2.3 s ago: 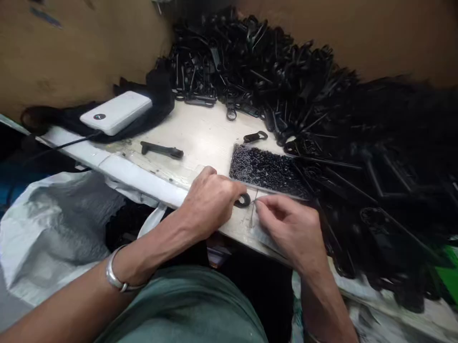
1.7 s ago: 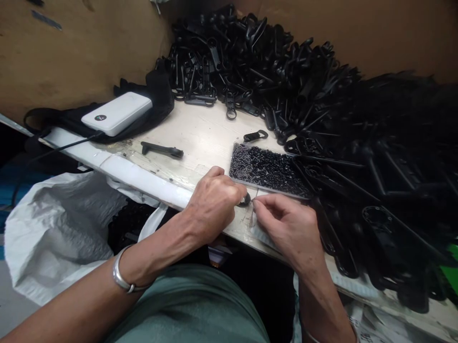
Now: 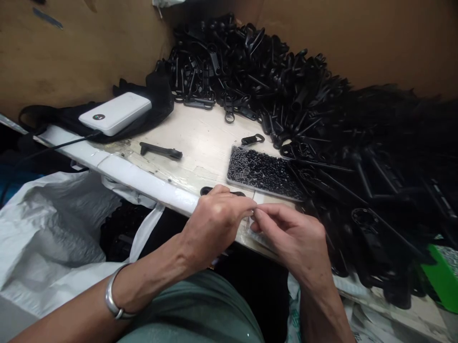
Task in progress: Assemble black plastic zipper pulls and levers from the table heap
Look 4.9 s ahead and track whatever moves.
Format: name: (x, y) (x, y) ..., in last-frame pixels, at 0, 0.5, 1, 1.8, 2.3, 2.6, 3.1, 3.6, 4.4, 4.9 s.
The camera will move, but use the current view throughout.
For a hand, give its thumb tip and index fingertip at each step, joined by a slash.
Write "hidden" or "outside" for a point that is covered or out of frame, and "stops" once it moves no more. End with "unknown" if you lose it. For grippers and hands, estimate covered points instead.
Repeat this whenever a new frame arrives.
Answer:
black plastic lever with ring end: (222, 191) (229, 198) (237, 204) (242, 206) (251, 208) (253, 208) (253, 209) (249, 206) (243, 207) (243, 207)
left hand: (249, 206)/(256, 215) (242, 209)/(250, 205) (222, 204)/(232, 204) (234, 208)/(241, 204) (243, 200)/(247, 208) (240, 201)/(246, 211) (242, 200)/(252, 209) (237, 206)/(246, 205) (228, 210)/(237, 208) (227, 210)/(234, 214)

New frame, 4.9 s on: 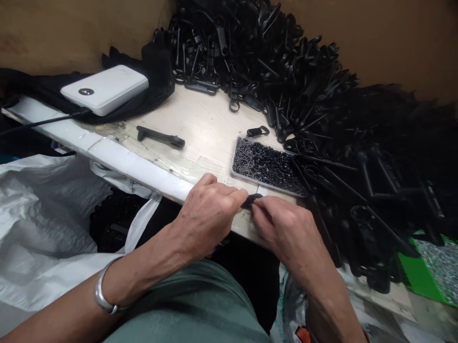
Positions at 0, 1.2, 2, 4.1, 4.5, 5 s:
black plastic lever with ring end: (249, 201) (249, 201) (261, 200) hidden hidden hidden
black plastic lever with ring end: (160, 137) (160, 137) (160, 137) (162, 138) (223, 158) (262, 190)
left hand: (232, 203)/(239, 208) (237, 205)/(238, 208) (250, 216)/(257, 217) (170, 135)/(165, 133) (214, 158)/(225, 156) (229, 188)/(250, 175)
right hand: (260, 208)/(255, 216) (257, 203)/(263, 217) (260, 202)/(267, 187) (442, 159)/(414, 148) (350, 188)/(326, 173) (274, 202)/(269, 190)

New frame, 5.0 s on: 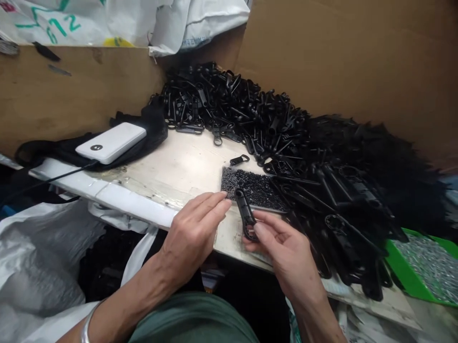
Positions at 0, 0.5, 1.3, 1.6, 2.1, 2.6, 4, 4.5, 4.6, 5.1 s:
black plastic lever with ring end: (245, 212) (243, 226) (250, 220) (257, 237) (250, 243) (239, 230) (241, 226) stops
left hand: (217, 215)/(232, 201) (226, 217)/(243, 214) (239, 229)/(246, 224) (254, 257)/(255, 242) (232, 231)/(249, 218) (218, 225)/(234, 217) (224, 197)/(223, 200) (230, 194)/(228, 200) (232, 195)/(229, 201) (259, 214)/(259, 222)
right hand: (254, 222)/(251, 212) (254, 222)/(247, 217) (262, 225)/(260, 213) (263, 222)/(257, 209) (245, 222)/(240, 208) (258, 213)/(249, 208) (240, 188)/(238, 194) (251, 193)/(251, 192) (254, 196)/(255, 194) (262, 212)/(262, 215)

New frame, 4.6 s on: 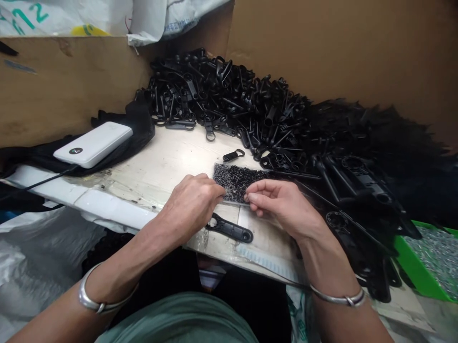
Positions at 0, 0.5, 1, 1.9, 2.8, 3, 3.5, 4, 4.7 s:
tiny pin with metal spring: hidden hidden (227, 205) (247, 221) (248, 227) (250, 226) (249, 228) (249, 229) (246, 220)
left hand: (222, 195)/(220, 202) (250, 216)/(251, 224) (223, 210)/(228, 210) (250, 227)/(247, 218) (250, 228)/(247, 219) (252, 229)/(250, 221) (247, 229)/(250, 227) (241, 229)/(250, 231) (239, 223)/(248, 222)
right hand: (245, 196)/(246, 194) (253, 214)/(254, 216) (263, 189)/(259, 194) (256, 225)/(257, 218) (253, 228)/(254, 222) (253, 229)/(255, 220) (250, 229)/(257, 223) (251, 232)/(248, 230) (246, 224)/(244, 226)

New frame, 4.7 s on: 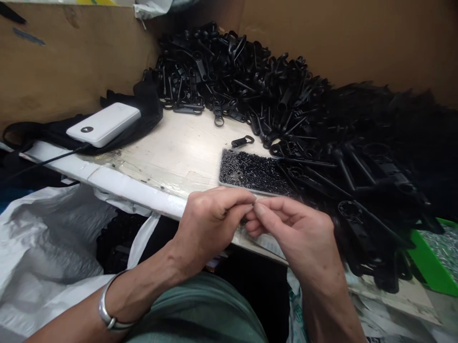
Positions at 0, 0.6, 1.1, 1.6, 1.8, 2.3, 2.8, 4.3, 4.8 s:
black plastic lever with ring end: (248, 218) (248, 218) (231, 202) (235, 220) (236, 218) (241, 213) (239, 213) (233, 212) (235, 211)
tiny pin with metal spring: (255, 201) (260, 201) (290, 205) (282, 212) (275, 220) (261, 218) (252, 211) hidden hidden
left hand: (247, 203)/(256, 203) (244, 204)/(255, 189) (258, 239)/(260, 236) (222, 247)/(236, 243) (213, 235)/(227, 236) (227, 221)/(233, 226) (228, 220)/(234, 223) (227, 224)/(235, 224) (229, 225)/(232, 227)
right hand: (255, 204)/(252, 207) (262, 201)/(260, 203) (291, 205)/(291, 208) (283, 212)/(283, 215) (276, 219)/(276, 224) (265, 221)/(262, 226) (259, 216)/(255, 220) (243, 212)/(248, 224) (250, 215)/(252, 231)

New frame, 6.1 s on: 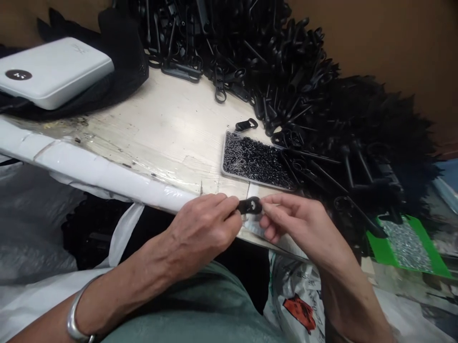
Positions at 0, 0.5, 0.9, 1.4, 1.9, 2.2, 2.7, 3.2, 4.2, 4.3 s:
black plastic lever with ring end: (245, 206) (257, 209) (257, 213) (253, 213) (257, 214) (261, 217) (262, 205) (251, 210) stops
left hand: (237, 217)/(235, 223) (245, 231)/(256, 224) (248, 239)/(256, 230) (243, 230)/(252, 230) (241, 228)/(259, 226) (255, 232)/(267, 208) (233, 213)/(260, 203) (248, 126)/(243, 131) unknown
right hand: (261, 204)/(260, 208) (264, 210)/(268, 189) (260, 212)/(266, 195) (272, 206)/(263, 191) (284, 206)/(270, 192) (284, 203)/(270, 187) (283, 203)/(267, 191) (281, 201)/(263, 193) stops

